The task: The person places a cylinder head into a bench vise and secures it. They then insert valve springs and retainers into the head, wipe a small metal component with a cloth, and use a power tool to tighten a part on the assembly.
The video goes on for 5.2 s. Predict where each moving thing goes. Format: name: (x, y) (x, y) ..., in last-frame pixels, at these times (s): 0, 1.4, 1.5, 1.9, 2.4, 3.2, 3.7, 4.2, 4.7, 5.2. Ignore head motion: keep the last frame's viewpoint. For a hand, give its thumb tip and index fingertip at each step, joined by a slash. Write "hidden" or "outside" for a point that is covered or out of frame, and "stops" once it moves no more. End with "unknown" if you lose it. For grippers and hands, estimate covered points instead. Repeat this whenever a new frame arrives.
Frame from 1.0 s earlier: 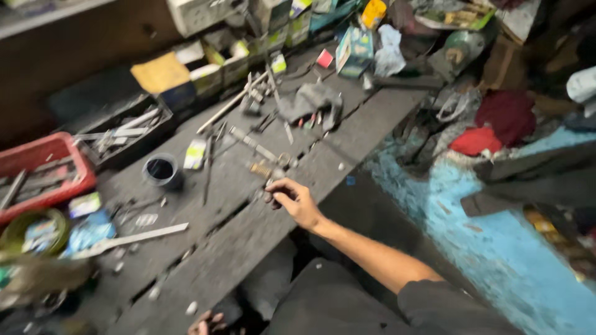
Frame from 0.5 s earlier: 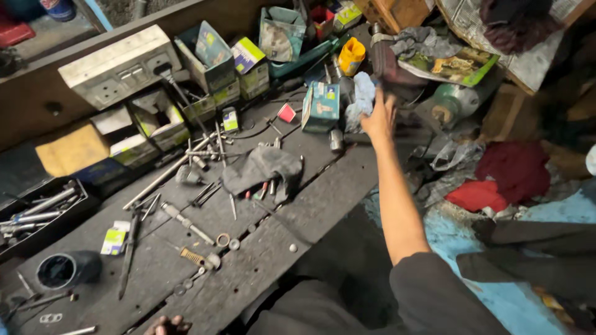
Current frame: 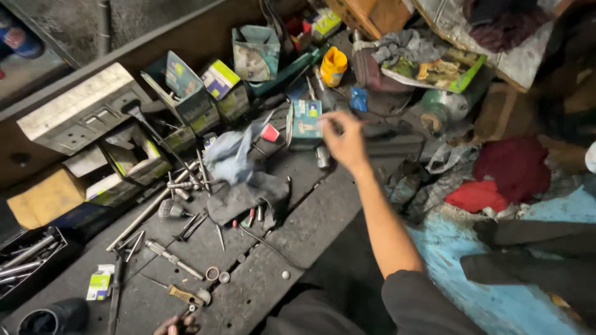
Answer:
electric drill with wire brush: (331, 100) outside outside outside outside outside outside outside outside outside
light blue cloth: (231, 156) (222, 164) (222, 164) (222, 164) (222, 164) (276, 138) (295, 210) (321, 149) (313, 183) (267, 162)
dark grey rag: (250, 197) (250, 197) (250, 197) (250, 197) (250, 197) (250, 197) (250, 197) (314, 116) (280, 166) (256, 176)
left hand: (175, 301)/(181, 296) outside outside outside outside outside outside outside outside outside
right hand: (322, 131)/(322, 120) outside outside outside outside/(163, 333) (321, 111)/(315, 112) (285, 173)/(291, 155) (352, 98)/(377, 87) (298, 134)/(309, 109) (278, 116)/(279, 107)

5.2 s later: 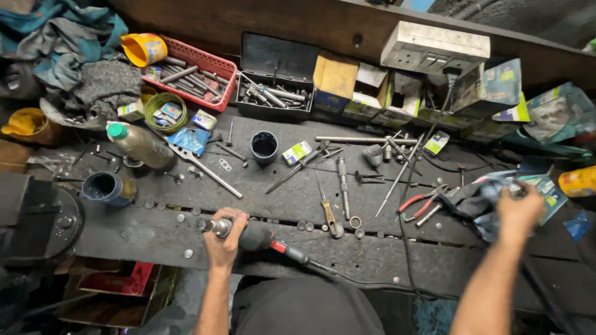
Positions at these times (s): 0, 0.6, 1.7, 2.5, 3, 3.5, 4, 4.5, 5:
metal chuck key: (517, 191) hidden hidden (253, 213) (269, 213) hidden hidden hidden (247, 193)
left hand: (242, 216)/(240, 222) (243, 216)/(243, 220) (235, 220)/(234, 197) (247, 231)/(243, 202) (248, 234)/(245, 204) (252, 224)/(242, 202) (249, 223)/(236, 202) (252, 224)/(237, 203) (223, 228)/(232, 198)
right hand: (519, 180)/(527, 174) (297, 88)/(297, 87) (271, 209)/(257, 207) (248, 215)/(251, 222) (259, 195)/(259, 216) (244, 188)/(264, 209) (236, 183)/(253, 209) (245, 188)/(254, 204) (251, 201)/(246, 184)

